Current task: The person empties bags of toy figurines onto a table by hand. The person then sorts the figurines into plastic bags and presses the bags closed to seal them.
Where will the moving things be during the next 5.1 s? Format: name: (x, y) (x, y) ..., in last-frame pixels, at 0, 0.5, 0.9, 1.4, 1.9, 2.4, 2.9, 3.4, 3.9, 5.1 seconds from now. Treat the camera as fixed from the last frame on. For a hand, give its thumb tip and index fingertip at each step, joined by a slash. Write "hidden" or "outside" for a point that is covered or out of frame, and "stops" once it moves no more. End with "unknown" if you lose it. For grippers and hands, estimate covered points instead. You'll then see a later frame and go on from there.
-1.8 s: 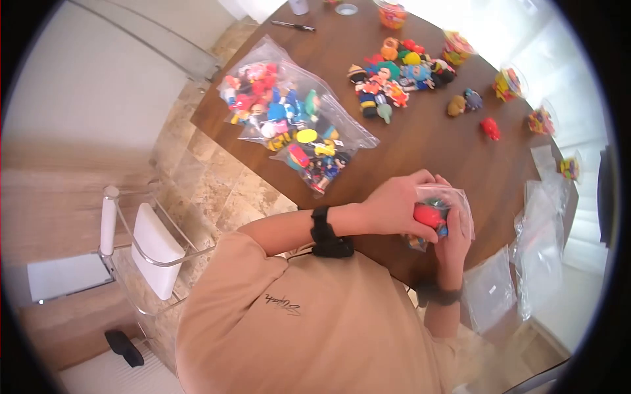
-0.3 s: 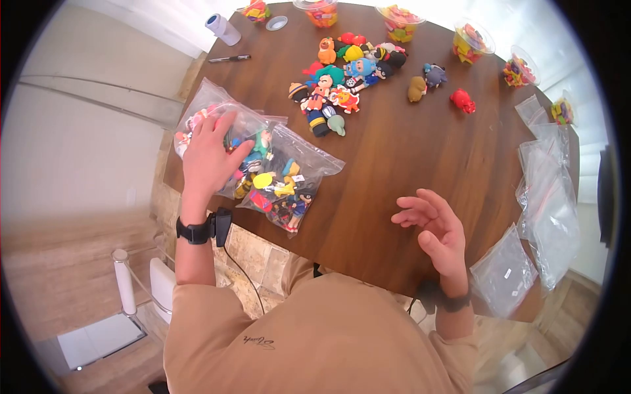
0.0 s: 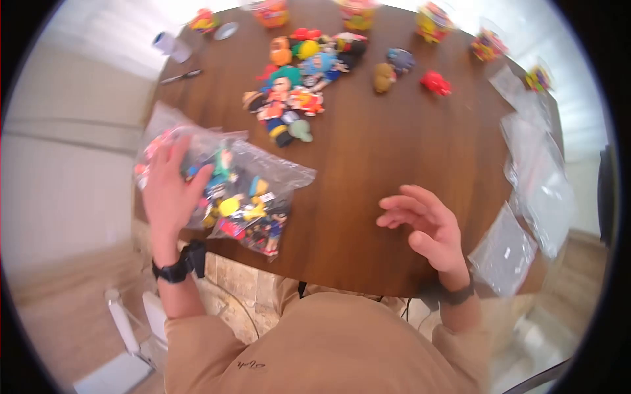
clear zip bag of colorful figurines: (173, 156) (176, 172) stops
clear zip bag with red seal: (503, 251) (503, 251) (503, 251) (506, 251) (498, 237) (354, 171) (360, 188) (354, 155) (349, 152) (361, 154)
brown animal figurine: (384, 78) (384, 78) (384, 78) (384, 78) (384, 78) (384, 78) (381, 80) (405, 182) (396, 179) (399, 178)
left hand: (204, 170)/(186, 137) (195, 168)/(182, 137) (199, 172)/(181, 139) (335, 294)/(340, 271) (374, 284)/(391, 263) (355, 218)/(349, 204) (351, 242)/(350, 238) (386, 172)/(390, 169) (386, 185)/(391, 165) (389, 192)/(394, 170)
right hand: (412, 236)/(404, 183) (407, 233)/(408, 181) (420, 249)/(430, 215) (482, 243)/(494, 248) (487, 277)/(491, 273) (376, 219)/(377, 216) (395, 93)/(374, 79) (404, 207)/(400, 174) (389, 195)/(403, 181) (443, 82)/(430, 61)

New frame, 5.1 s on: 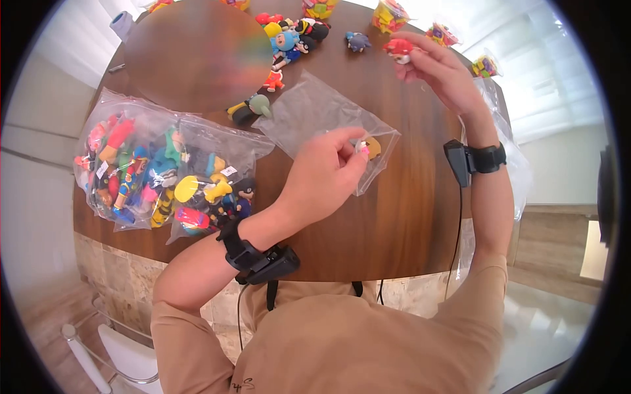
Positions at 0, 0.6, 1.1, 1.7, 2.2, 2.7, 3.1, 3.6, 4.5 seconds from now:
clear zip bag with red seal: (325, 128) (331, 135) (335, 141) (335, 141) (331, 126) (323, 134) (310, 138) (310, 140) (316, 145)
brown animal figurine: (369, 148) (369, 148) (369, 146) (369, 146) (368, 149) (359, 147) (351, 145) (349, 138) (354, 138)
red figurine: (399, 51) hidden hidden hidden (409, 193) (378, 176) hidden hidden hidden
blue-gray figurine: (357, 41) (357, 41) (357, 41) (357, 41) (357, 41) (357, 41) (357, 41) (352, 39) (382, 182)
left hand: (363, 159)/(364, 139) (365, 157)/(362, 136) (403, 207)/(443, 188) (438, 229)/(447, 213) (360, 176)/(346, 171) (372, 191)/(363, 190) (367, 188)/(358, 188) (363, 184)/(355, 187) (366, 179)/(359, 182)

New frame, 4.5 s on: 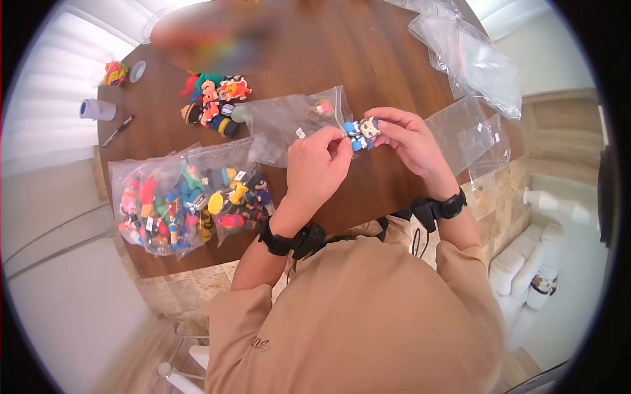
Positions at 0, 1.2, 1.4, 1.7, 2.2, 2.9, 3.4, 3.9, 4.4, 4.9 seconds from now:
clear zip bag with red seal: (296, 126) (297, 177) (303, 169) (306, 178) (307, 177) (317, 180) (338, 170) (351, 159) (352, 158) (346, 165)
brown animal figurine: (322, 108) hidden hidden hidden hidden hidden (344, 147) (341, 144) (339, 142) (337, 140)
red figurine: hidden hidden hidden hidden (322, 186) (313, 200) (328, 186) (344, 171) (361, 155) (359, 158)
blue-gray figurine: (362, 133) hidden hidden hidden (329, 176) (328, 189) (336, 176) (341, 166) (345, 158) (339, 168)
gray-green figurine: (240, 114) (240, 114) (240, 114) (248, 105) (342, 158) (335, 170) (362, 156) hidden hidden hidden
orange, red and white figurine: (234, 89) (234, 89) (234, 89) (234, 89) (234, 89) (234, 89) (234, 89) (230, 86) (335, 81) (374, 109)
left hand: (345, 138)/(341, 143) (334, 168)/(318, 138) (335, 180)/(314, 142) (339, 190)/(298, 148) (342, 189)/(298, 140) (323, 146)/(311, 130) (325, 126)/(328, 127) (338, 126)/(338, 123) (330, 123)/(333, 120) (323, 117)/(325, 113)
right hand: (381, 121)/(366, 114) (331, 114)/(323, 114) (270, 117)/(254, 105) (254, 112)/(239, 99) (345, 155)/(333, 153) (349, 193)/(335, 160) (392, 164)/(370, 160) (240, 96)/(237, 77) (339, 87)/(321, 77) (379, 114)/(361, 103)

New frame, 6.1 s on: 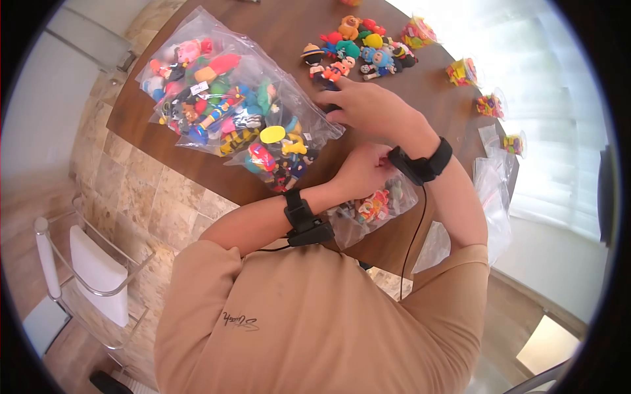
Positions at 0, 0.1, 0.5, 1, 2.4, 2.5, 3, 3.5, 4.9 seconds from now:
clear zip bag with red seal: (373, 207) (371, 206) (376, 204) (372, 206) (373, 207) (372, 209) (366, 207) (365, 207) (419, 208)
red figurine: hidden hidden hidden hidden (382, 218) (382, 220) (369, 223) (360, 225) hidden
orange, red and white figurine: (374, 206) (374, 206) (375, 204) (369, 208) (370, 210) (370, 211) (359, 209) (353, 209) hidden
navy, yellow and black figurine: (330, 101) (351, 108) (417, 166) hidden hidden hidden (377, 186) (372, 191) (388, 193)
orange and peach figurine: (339, 69) (339, 69) (339, 69) (339, 69) (422, 199) (411, 198) (400, 205) (390, 211) (434, 224)
left hand: (399, 167)/(398, 165) (396, 168)/(394, 168) (399, 157)/(399, 158) (402, 163)/(403, 164) (404, 167)/(405, 169) (404, 167)/(404, 169) (402, 166)/(401, 166) (402, 168)/(401, 169) (412, 167)/(416, 166)
right hand: (340, 112)/(327, 100) (352, 119)/(336, 102) (415, 180)/(413, 153) (398, 189)/(398, 178) (426, 199)/(424, 186) (415, 200)/(415, 187) (401, 208)/(401, 199) (383, 229)/(386, 197) (443, 232)/(449, 231)

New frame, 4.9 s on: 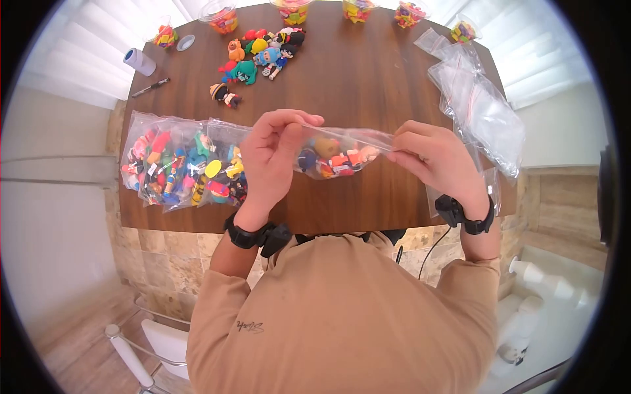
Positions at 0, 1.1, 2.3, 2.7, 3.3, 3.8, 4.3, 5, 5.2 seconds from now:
clear zip bag with red seal: (340, 153) (364, 170) (381, 171) (378, 170) (377, 175) (379, 187) (374, 190) (362, 184) (362, 184)
brown animal figurine: (326, 147) (360, 165) hidden hidden hidden hidden hidden hidden hidden
navy, yellow and black figurine: (308, 159) (345, 168) hidden hidden hidden hidden hidden hidden hidden
orange and peach figurine: (353, 159) (385, 177) hidden hidden hidden hidden hidden (370, 194) (370, 194)
left hand: (297, 125)/(304, 121) (326, 176)/(337, 144) (387, 170)/(384, 165) (387, 171)/(388, 170) (388, 179)/(388, 178) (385, 187)/(385, 185) (371, 188)/(369, 185) (340, 180)/(341, 176) (332, 176)/(333, 172)
right hand: (396, 159)/(402, 155) (407, 170)/(405, 148) (406, 172)/(406, 168) (405, 176)/(409, 173) (405, 185)/(411, 183) (399, 193)/(406, 190) (401, 195)/(408, 192) stops

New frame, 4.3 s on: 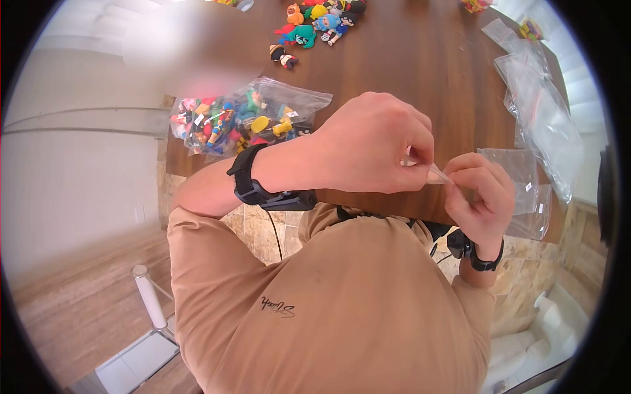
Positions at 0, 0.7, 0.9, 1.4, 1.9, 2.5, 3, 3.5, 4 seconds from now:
clear zip bag with red seal: (419, 169) (408, 161) (408, 161) (410, 160) (409, 155) (427, 146) (317, 117) (194, 89) (201, 91)
orange and peach figurine: hidden (414, 173) (414, 173) (418, 174) (421, 169) (371, 146) (330, 130) (256, 94) (212, 76)
left hand: (416, 167)/(415, 163) (385, 151)/(387, 148) (376, 146)/(378, 142) (351, 135)/(353, 132) (394, 171)/(402, 124) (432, 150)/(432, 131) (311, 142)/(292, 91) (185, 91)/(184, 77) (188, 92)/(182, 80)
right hand: (448, 183)/(455, 181) (451, 183)/(458, 182) (452, 184)/(460, 182) (459, 186)/(467, 182) (453, 176)/(458, 163) (447, 136)/(436, 132) (407, 162)/(400, 113) (428, 188)/(435, 140) (524, 182)/(542, 161)

